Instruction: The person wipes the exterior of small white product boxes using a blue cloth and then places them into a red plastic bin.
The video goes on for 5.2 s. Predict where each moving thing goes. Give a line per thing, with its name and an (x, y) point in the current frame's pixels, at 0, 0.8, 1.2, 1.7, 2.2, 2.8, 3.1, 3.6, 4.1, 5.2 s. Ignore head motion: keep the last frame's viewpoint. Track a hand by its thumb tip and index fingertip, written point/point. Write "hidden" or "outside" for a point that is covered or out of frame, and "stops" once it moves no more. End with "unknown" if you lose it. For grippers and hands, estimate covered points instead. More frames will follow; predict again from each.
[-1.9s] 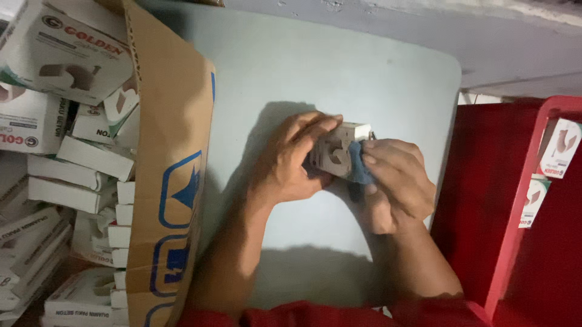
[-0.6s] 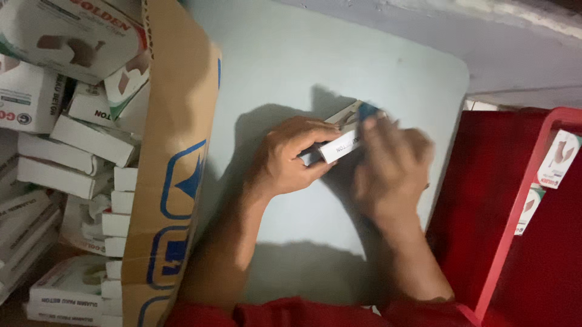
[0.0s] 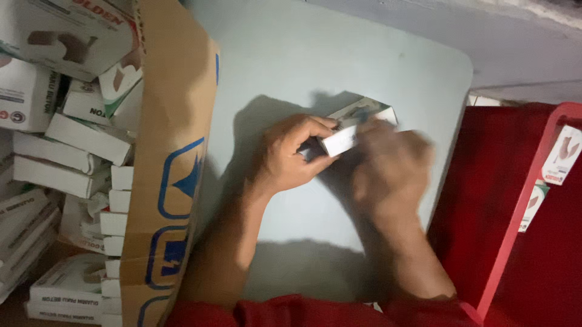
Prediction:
small white cable clip box: (356, 126) (348, 120) (344, 121) (351, 125) (346, 125) (349, 125) (342, 132) (350, 125) (350, 133) (330, 120)
blue cloth: (366, 117) (364, 117) (372, 118) (360, 127) (361, 120) (364, 126) (372, 121) (369, 129) (393, 112) (345, 169)
left hand: (335, 151)/(330, 135) (340, 141)/(340, 142) (335, 138)/(331, 141) (339, 146)/(337, 158) (322, 142)/(324, 132) (339, 144)/(344, 144) (350, 155)/(331, 164) (342, 147)/(329, 158) (341, 152)/(329, 159) (326, 157)/(322, 91)
right hand: (363, 169)/(362, 130) (356, 160)/(364, 121) (375, 148)/(373, 118) (346, 156)/(336, 139) (356, 151)/(342, 135) (350, 186)/(367, 137) (356, 184)/(362, 137) (332, 163)/(333, 152) (364, 167)/(362, 131) (346, 169)/(373, 102)

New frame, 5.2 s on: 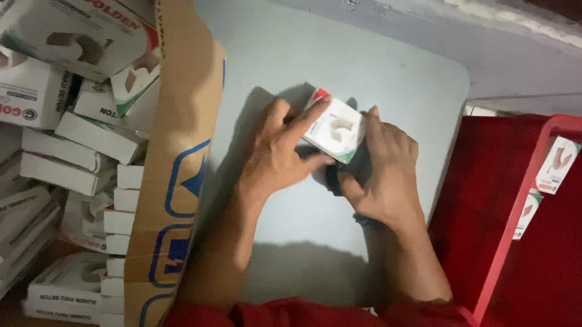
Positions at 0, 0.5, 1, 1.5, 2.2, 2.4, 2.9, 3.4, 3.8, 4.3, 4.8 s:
small white cable clip box: (334, 126) (341, 125) (353, 116) (336, 129) (342, 139) (348, 132) (352, 130) (360, 131) (359, 130) (342, 139) (348, 143)
blue cloth: (347, 174) (384, 140) (332, 133) (357, 145) (364, 132) (349, 144) (352, 142) (333, 149) (332, 151) (383, 128) (403, 174)
left hand: (329, 163)/(326, 99) (321, 153)/(322, 122) (322, 155)/(331, 102) (320, 166)/(345, 144) (325, 166)/(335, 137) (321, 163)/(335, 131) (322, 164)/(340, 128) (321, 164)/(345, 126) (324, 170)/(345, 130) (322, 164)/(327, 130) (335, 178)/(315, 112)
right hand: (348, 175)/(375, 110) (398, 148)/(428, 151) (326, 165)/(332, 134) (323, 164)/(356, 112) (356, 147)/(371, 124) (328, 165)/(334, 144) (326, 161)/(331, 137) (328, 171)/(326, 146) (329, 173)/(328, 151) (386, 138)/(388, 121) (343, 177)/(392, 123)

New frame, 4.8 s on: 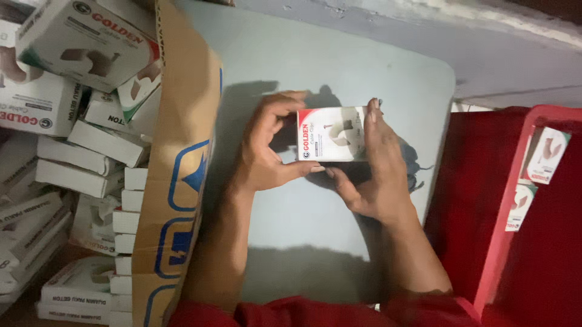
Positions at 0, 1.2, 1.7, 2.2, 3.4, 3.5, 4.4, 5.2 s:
small white cable clip box: (332, 134) (446, 286) outside outside outside outside (507, 230) (481, 209)
left hand: (322, 168)/(300, 107) outside outside outside outside outside (565, 251)/outside (526, 230)/(529, 219)
right hand: (331, 168)/(370, 114) outside outside outside outside outside (521, 305)/(557, 271) (524, 263)/(532, 235)

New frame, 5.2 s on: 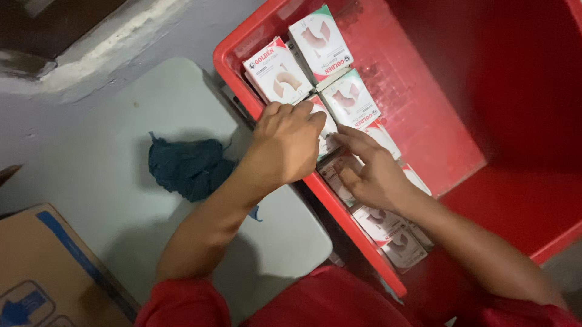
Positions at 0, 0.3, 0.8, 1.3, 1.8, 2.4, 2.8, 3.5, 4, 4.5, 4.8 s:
small white cable clip box: (323, 129) (325, 136) (327, 136) (332, 130) (314, 144) stops
left hand: (314, 142)/(316, 127) (311, 142)/(315, 120) (311, 140)/(320, 114) (325, 140)/(327, 105) (305, 212)/(313, 186) outside outside outside outside outside outside
right hand: (339, 168)/(333, 137) (340, 168)/(333, 132) (344, 157)/(340, 123) (347, 157)/(346, 123) (335, 230)/(326, 186) outside outside outside outside outside outside

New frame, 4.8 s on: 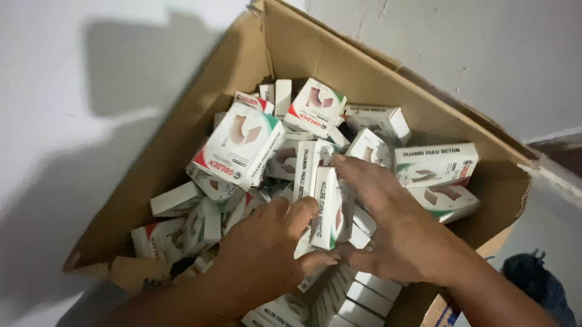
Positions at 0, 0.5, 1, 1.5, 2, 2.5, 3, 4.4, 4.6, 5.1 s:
blue cloth: (534, 282) (534, 282) (534, 282) (534, 282) (534, 282) (534, 282) (534, 282) outside outside (479, 284)
small white cable clip box: (333, 208) (337, 243) (394, 318) outside outside outside outside outside outside (474, 294)
left hand: (333, 263)/(309, 216) (335, 312)/(301, 280) outside outside outside outside outside outside outside outside/(508, 300)
right hand: (340, 255)/(338, 159) (343, 288)/(327, 200) outside/(425, 300) outside outside outside outside outside outside (529, 317)/(526, 299)

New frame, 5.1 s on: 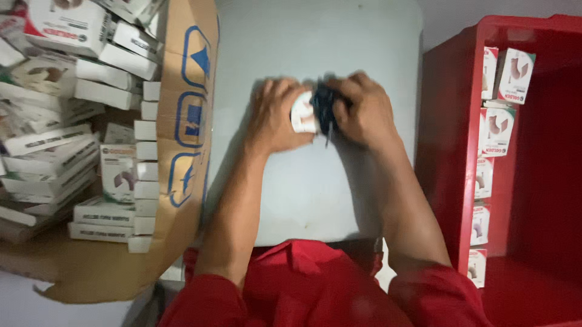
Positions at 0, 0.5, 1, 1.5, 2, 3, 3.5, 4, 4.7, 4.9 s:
blue cloth: (327, 105) (329, 84) (330, 72) (334, 69) (330, 76) (337, 80) (346, 74) (348, 71) (346, 76) (351, 78)
small white cable clip box: (306, 111) (307, 85) (305, 81) (305, 79) (304, 81) (309, 81) (314, 79) (316, 75) (310, 80) (320, 79)
left hand: (311, 138)/(308, 92) (310, 110)/(313, 58) (306, 102)/(312, 57) (309, 103)/(309, 56) (309, 103)/(311, 56) (309, 102)/(315, 58) (310, 104)/(316, 58) (308, 104)/(316, 53) (306, 102)/(312, 54) (313, 103)/(313, 55)
right hand: (337, 99)/(328, 83) (339, 70)/(331, 55) (320, 84)/(324, 43) (321, 73)/(331, 42) (317, 88)/(321, 55) (326, 88)/(323, 62) (336, 73)/(344, 47) (335, 76)/(354, 40) (316, 94)/(314, 64) (339, 76)/(346, 53)

